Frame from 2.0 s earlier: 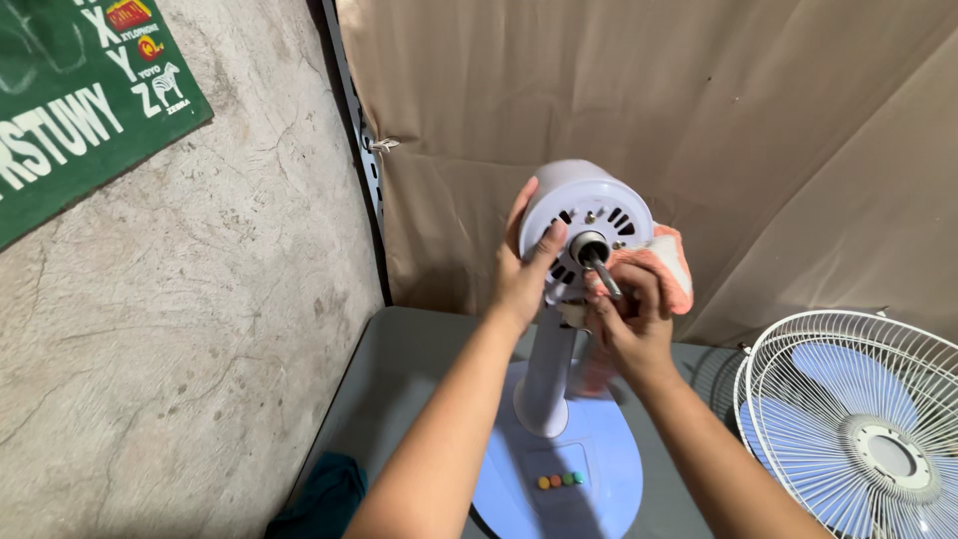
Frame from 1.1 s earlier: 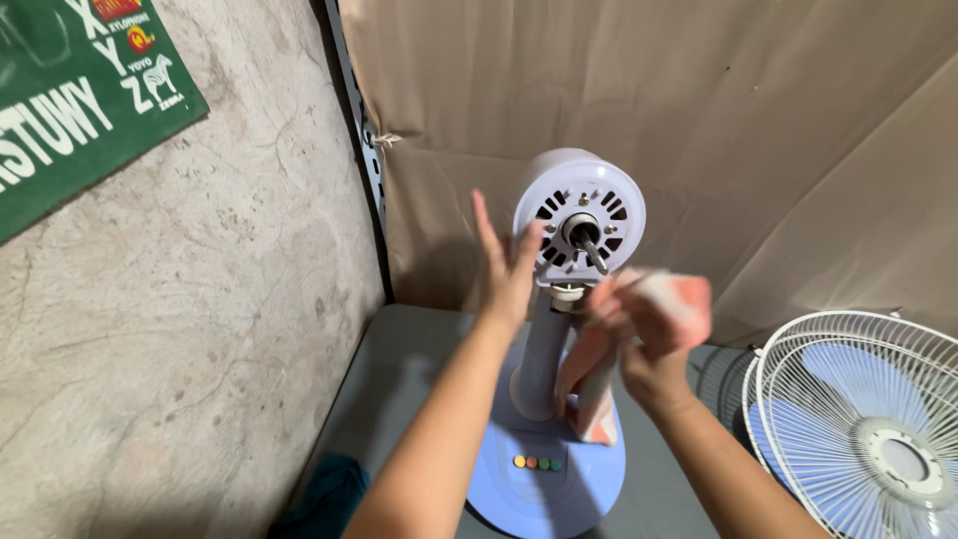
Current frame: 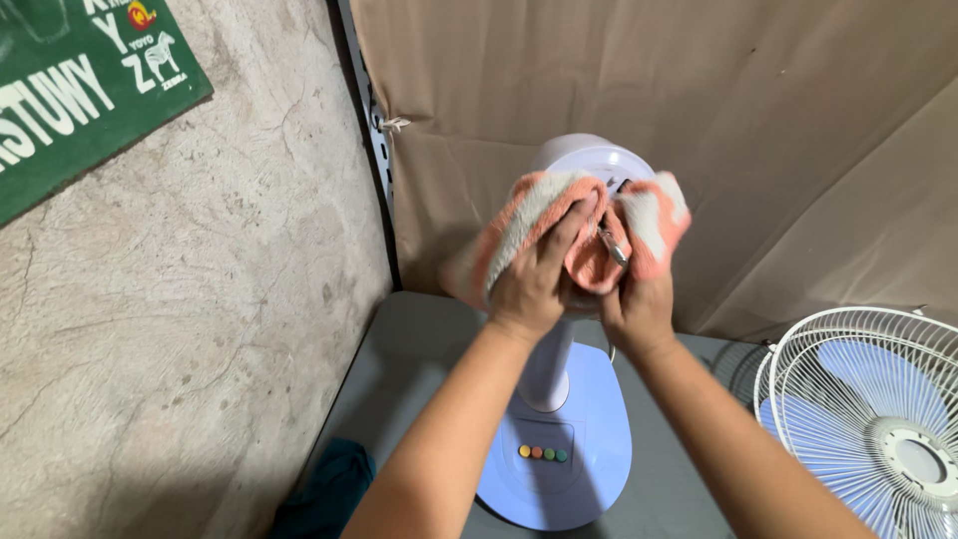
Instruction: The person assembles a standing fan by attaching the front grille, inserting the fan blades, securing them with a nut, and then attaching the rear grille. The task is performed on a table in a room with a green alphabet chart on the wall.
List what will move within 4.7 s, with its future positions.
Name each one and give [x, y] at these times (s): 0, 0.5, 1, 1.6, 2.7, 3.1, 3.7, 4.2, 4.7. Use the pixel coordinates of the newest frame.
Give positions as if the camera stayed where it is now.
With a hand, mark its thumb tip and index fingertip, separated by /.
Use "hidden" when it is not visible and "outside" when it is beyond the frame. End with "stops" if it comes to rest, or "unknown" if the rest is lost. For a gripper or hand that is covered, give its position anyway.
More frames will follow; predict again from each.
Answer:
orange and white striped cloth: [576, 225] [431, 435] [336, 484] stops
white front grille with solid cap: [907, 454] [907, 454] [907, 454] [934, 453] outside outside [935, 505] [843, 479] [843, 479]
white rear grille with open hub: hidden hidden hidden [908, 475] [790, 471] [746, 505] outside outside outside
blue three-blade fan propeller: [880, 440] [880, 440] [880, 440] [880, 440] [826, 435] [770, 466] outside outside outside
white plastic ring nut: hidden hidden hidden hidden [760, 521] outside outside outside outside
lavender fan stand with motor: [551, 347] [550, 317] stops
left hand: [596, 249]/[588, 192] [402, 376]/[406, 363] [490, 439]/[496, 412] [709, 471]/[701, 441] [662, 465]/[647, 438] [555, 480]/[556, 439] outside/[482, 492] outside outside/[380, 534]
right hand: [596, 265]/[612, 226] [455, 414]/[462, 375] [634, 417]/[642, 378] [797, 495]/[776, 442] [932, 527]/[931, 466] outside/[929, 523] outside outside outside

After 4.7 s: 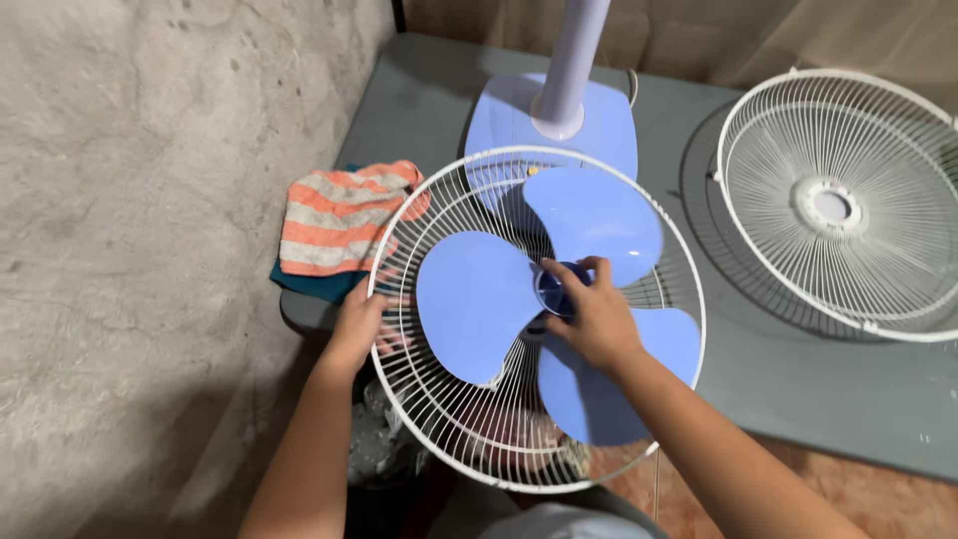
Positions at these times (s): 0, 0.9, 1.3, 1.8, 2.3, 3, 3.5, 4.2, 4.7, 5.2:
white rear grille with open hub: [534, 322] [566, 309] [572, 312] [566, 315] [536, 310] [684, 76] outside outside outside outside
blue three-blade fan propeller: [561, 290] [799, 201] [854, 143] stops
white plastic ring nut: [491, 377] [496, 378] [506, 374] [539, 362] [612, 323] [815, 212] [815, 212] hidden hidden hidden
black blade cap nut: hidden [473, 333] [486, 327] [531, 337] hidden hidden [829, 217] hidden hidden hidden
left hand: [379, 302]/[390, 271] [401, 314]/[394, 288] [413, 309]/[405, 289] [406, 309]/[404, 310] [344, 304]/[348, 305] [326, 213]/[329, 196] [344, 18]/[320, 3] outside outside outside
right hand: [549, 324]/[545, 256] [731, 203]/[748, 168] [513, 416]/[467, 347] [542, 384]/[533, 364] [692, 219]/[718, 197] outside/[890, 16] outside outside outside outside

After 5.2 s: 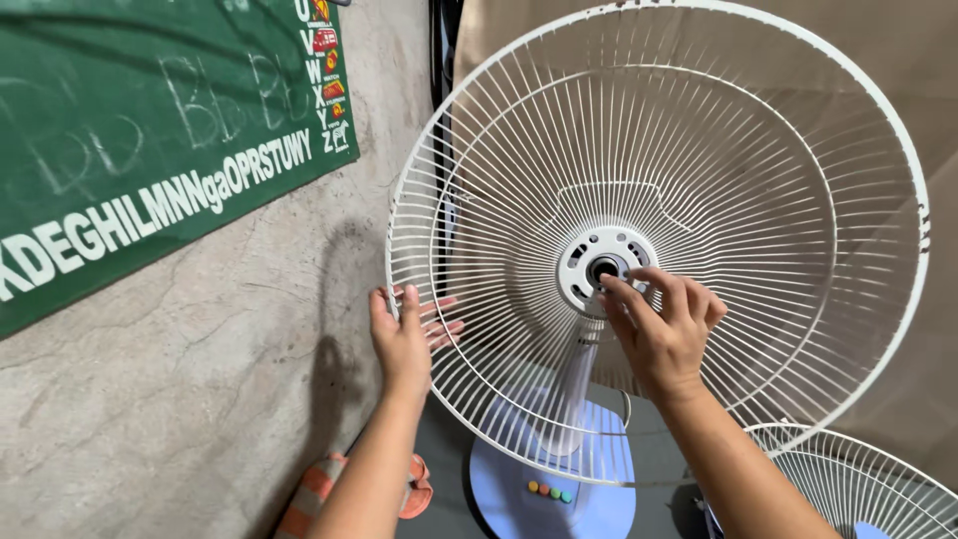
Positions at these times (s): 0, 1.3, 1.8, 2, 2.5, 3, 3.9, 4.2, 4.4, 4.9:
white rear grille with open hub: [608, 271] [594, 265] [591, 258] [596, 262] [593, 255] [589, 260] [596, 263] [599, 255] [602, 249] [607, 270]
left hand: [409, 285]/[408, 290] [420, 271]/[421, 276] [419, 261]/[420, 266] [424, 252]/[422, 256] [419, 246]/[421, 253] [423, 249]/[422, 253] [481, 275]/[462, 257] [563, 329]/[572, 302] [581, 341]/[596, 291] [649, 469]/[682, 447]
right hand: [602, 297]/[607, 277] [603, 291]/[611, 276] [599, 288]/[606, 274] [596, 288]/[601, 273] [597, 289]/[601, 276] [601, 292]/[602, 274] [593, 283]/[600, 253] [596, 277]/[607, 246] [599, 271]/[609, 237] [826, 466]/[820, 439]

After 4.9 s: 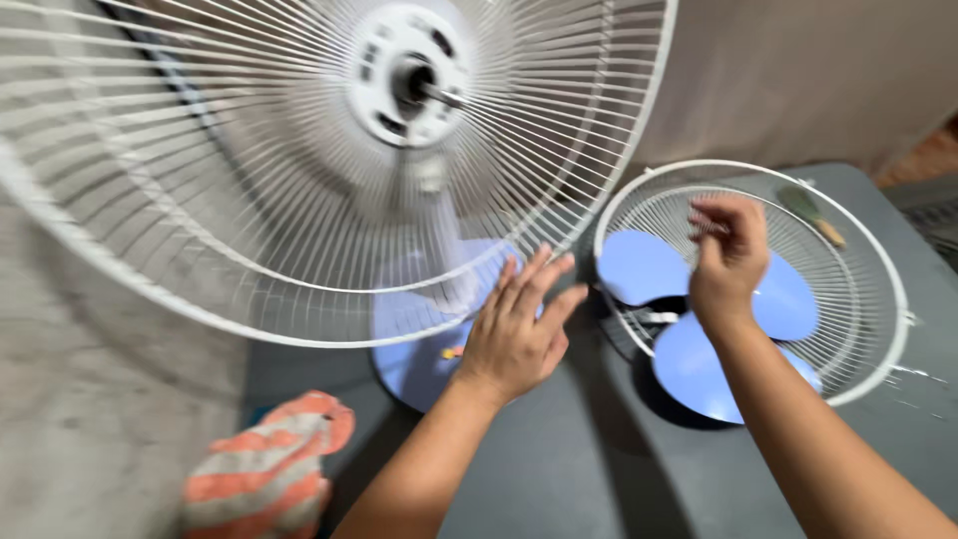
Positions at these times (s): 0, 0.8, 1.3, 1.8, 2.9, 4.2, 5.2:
white rear grille with open hub: [407, 76] [407, 76] [407, 76] [407, 76] [417, 105] [414, 108] [409, 110]
white plastic ring nut: [659, 317] [671, 320] [673, 299] [547, 265] [402, 113] [403, 114] [393, 115]
left hand: [557, 326]/[582, 290] [659, 329]/[655, 325] [645, 305]/[637, 283] [520, 271]/[519, 244] [412, 173]/[391, 98] [394, 154]/[388, 93] [389, 128]/[372, 83]
right hand: [707, 234]/[698, 212] [681, 325]/[676, 311] [682, 332]/[674, 266] [541, 308]/[571, 193] [431, 162]/[423, 84] [420, 162]/[435, 90] [427, 165]/[418, 83]

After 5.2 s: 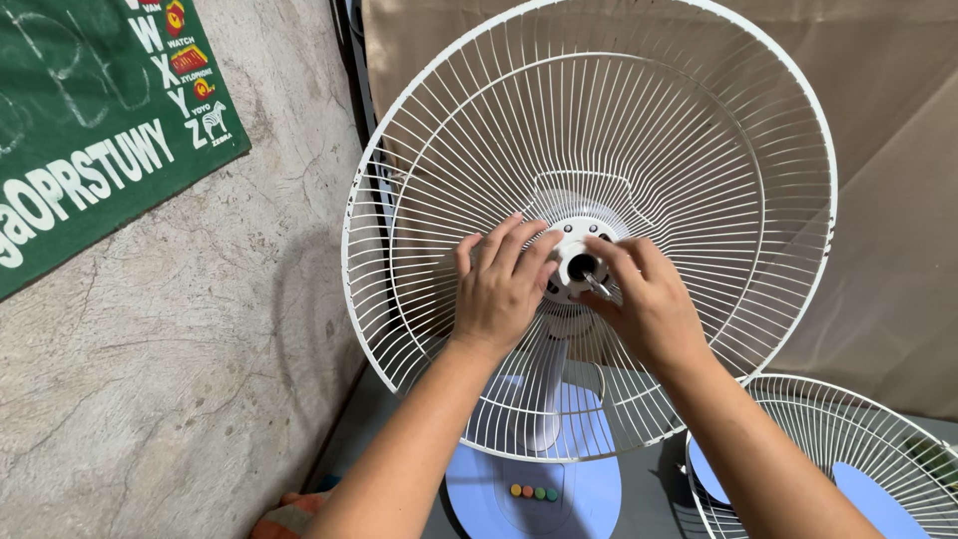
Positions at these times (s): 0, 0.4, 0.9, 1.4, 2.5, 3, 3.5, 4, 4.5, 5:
left hand: [558, 264]/[557, 232] [572, 291]/[567, 251] [563, 273]/[561, 236] [567, 282]/[559, 240] [557, 269]/[550, 232] [579, 303]/[569, 226] [550, 267]/[555, 235] [570, 287]/[549, 246] [550, 268]/[543, 250] [586, 309]/[539, 249]
right hand: [578, 299]/[594, 244] [591, 309]/[619, 270] [583, 301]/[610, 260] [613, 298]/[613, 256] [617, 300]/[593, 248] [626, 297]/[609, 242] [626, 304]/[605, 245] [627, 286]/[610, 256] [628, 286]/[606, 252] [626, 287]/[613, 270]

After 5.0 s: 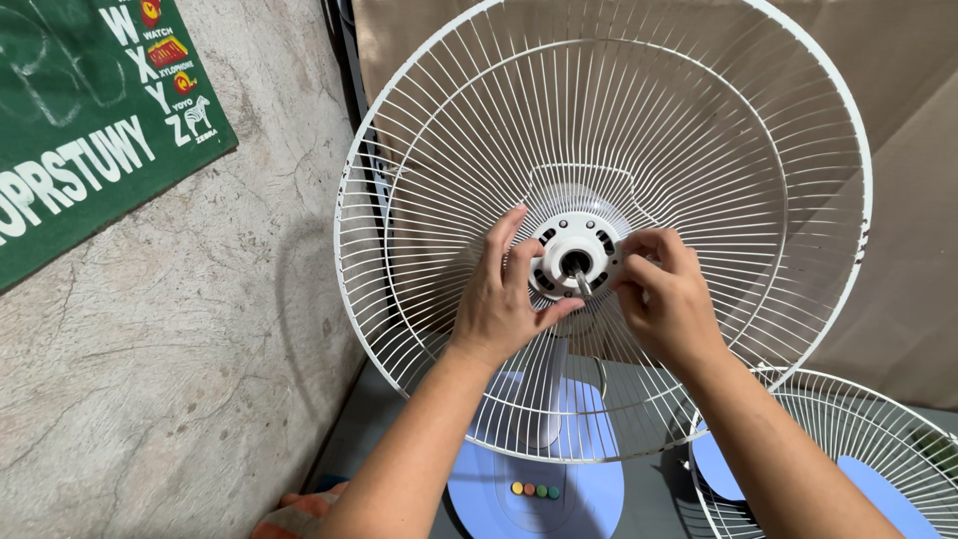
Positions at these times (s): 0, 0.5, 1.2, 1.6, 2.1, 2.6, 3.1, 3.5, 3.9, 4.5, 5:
left hand: [584, 306]/[536, 245] [552, 274]/[543, 241] [564, 287]/[545, 241] [577, 293]/[551, 245] [559, 312]/[553, 249] [563, 320]/[556, 254] [556, 282]/[564, 238] [551, 264]/[558, 247] [563, 291]/[548, 229] [554, 291]/[546, 244] [548, 280]/[551, 247]
right hand: [625, 283]/[612, 266] [631, 288]/[613, 242] [630, 293]/[616, 247] [587, 291]/[610, 250] [575, 296]/[572, 233] [557, 287]/[598, 234] [596, 288]/[588, 236] [564, 297]/[616, 262] [584, 291]/[575, 225] [594, 291]/[552, 230] [575, 295]/[572, 225]

